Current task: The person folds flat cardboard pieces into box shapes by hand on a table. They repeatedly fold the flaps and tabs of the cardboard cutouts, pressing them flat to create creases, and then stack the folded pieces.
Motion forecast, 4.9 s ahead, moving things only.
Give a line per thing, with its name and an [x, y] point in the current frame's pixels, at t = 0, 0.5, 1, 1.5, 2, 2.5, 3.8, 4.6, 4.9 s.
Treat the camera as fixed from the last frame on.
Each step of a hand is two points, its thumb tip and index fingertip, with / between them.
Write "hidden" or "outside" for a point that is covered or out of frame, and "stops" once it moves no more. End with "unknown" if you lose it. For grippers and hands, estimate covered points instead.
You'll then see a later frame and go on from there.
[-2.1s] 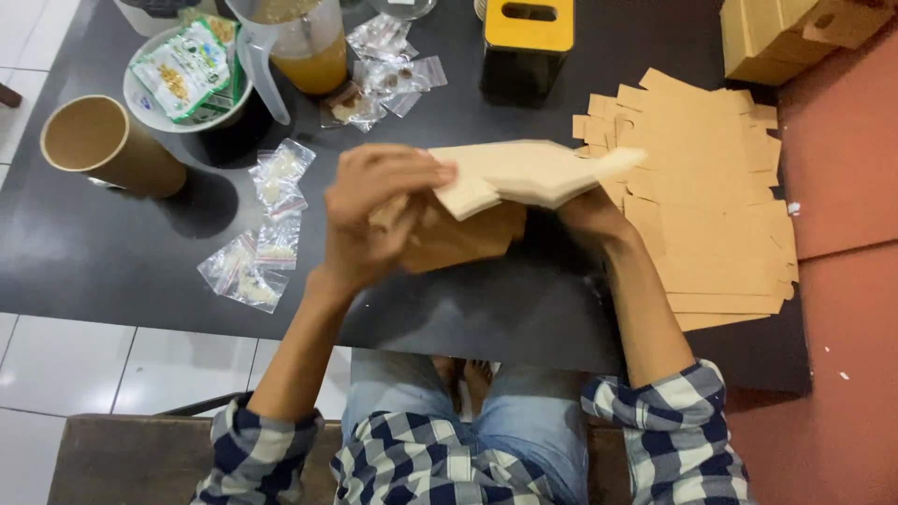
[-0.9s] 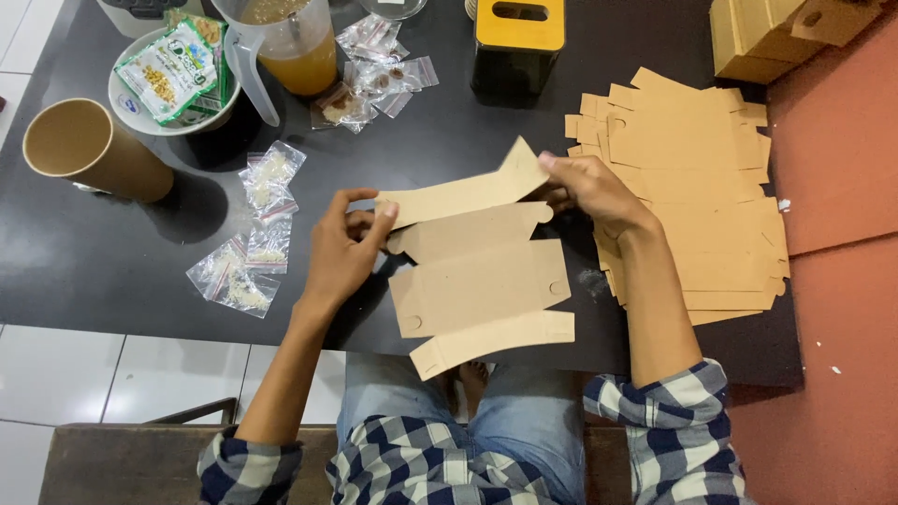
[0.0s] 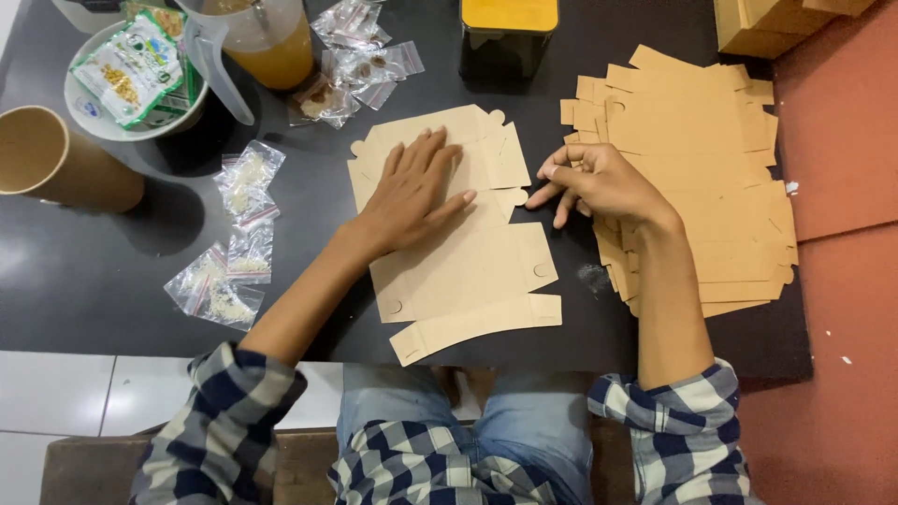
left hand: [473, 195]/[460, 153] [491, 201]/[486, 147] [486, 201]/[482, 140] stops
right hand: [547, 173]/[539, 178] [521, 190]/[507, 188] [496, 206]/[478, 143] [499, 226]/[482, 146] [491, 201]/[481, 146] [498, 229]/[480, 145] stops

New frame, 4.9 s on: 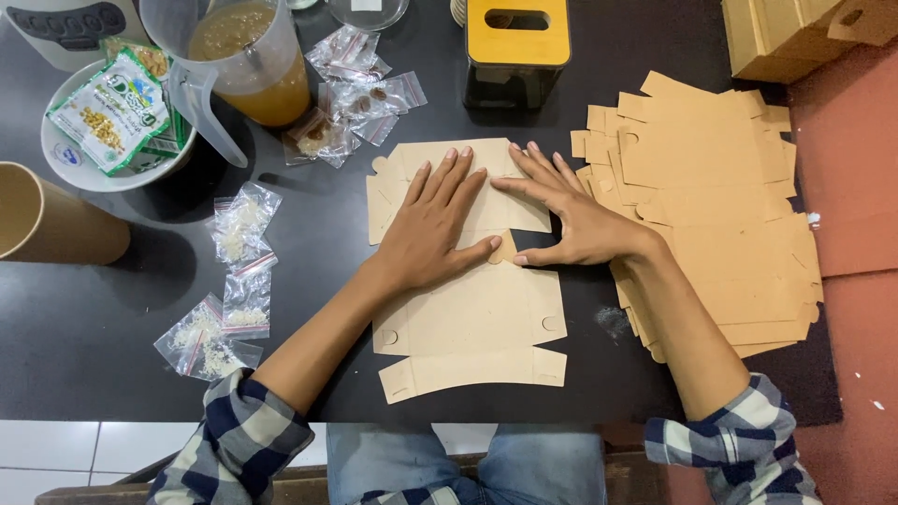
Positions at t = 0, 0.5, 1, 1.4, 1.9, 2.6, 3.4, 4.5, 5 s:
die-cut cardboard box blank: [466, 269] [465, 269] [464, 267] [464, 265] [463, 264] [464, 264] [483, 269] stops
left hand: [502, 242]/[487, 174] [503, 240]/[486, 174] [489, 238]/[486, 179] [363, 246]/[416, 183] [370, 247]/[404, 178] [420, 266]/[423, 174] [439, 250]/[436, 187] [434, 272]/[436, 186] [432, 278]/[434, 186]
right hand: [512, 270]/[492, 188] [504, 249]/[491, 187] [510, 270]/[491, 188] [508, 256]/[492, 187] [501, 220]/[492, 187] [496, 232]/[480, 209] [456, 266]/[453, 215] stops

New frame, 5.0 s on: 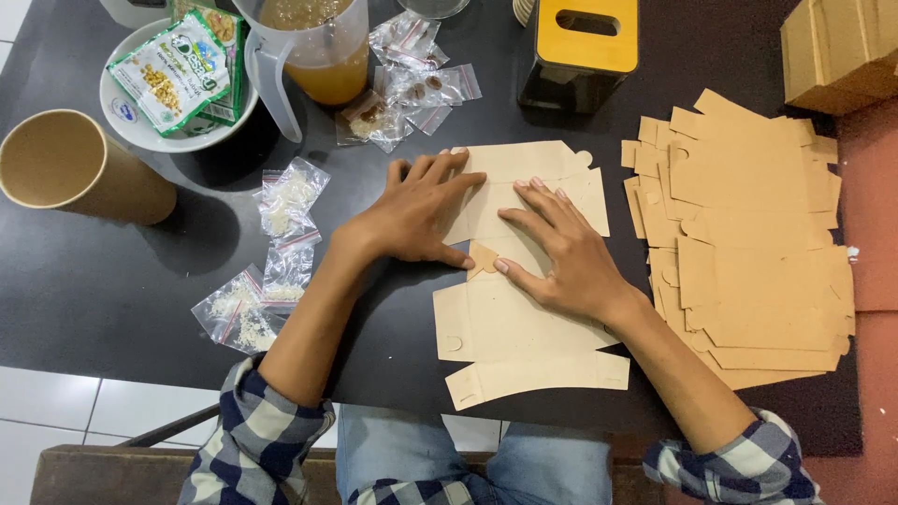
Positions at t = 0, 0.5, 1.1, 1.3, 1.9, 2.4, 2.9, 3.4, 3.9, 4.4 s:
left hand: [471, 274]/[481, 182] [469, 271]/[481, 181] [469, 273]/[483, 182] [469, 248]/[481, 183] [471, 274]/[481, 178] [472, 251]/[480, 181] [469, 257]/[478, 180] [473, 267]/[482, 181] [472, 262]/[481, 180] [472, 272]/[481, 181]
right hand: [499, 265]/[498, 213] [497, 265]/[498, 214] [498, 266]/[499, 215] [498, 265]/[498, 216] [498, 265]/[499, 215] [497, 264]/[498, 214] [496, 263]/[497, 213] [498, 264]/[497, 214] [497, 265]/[498, 214] [497, 264]/[493, 234]

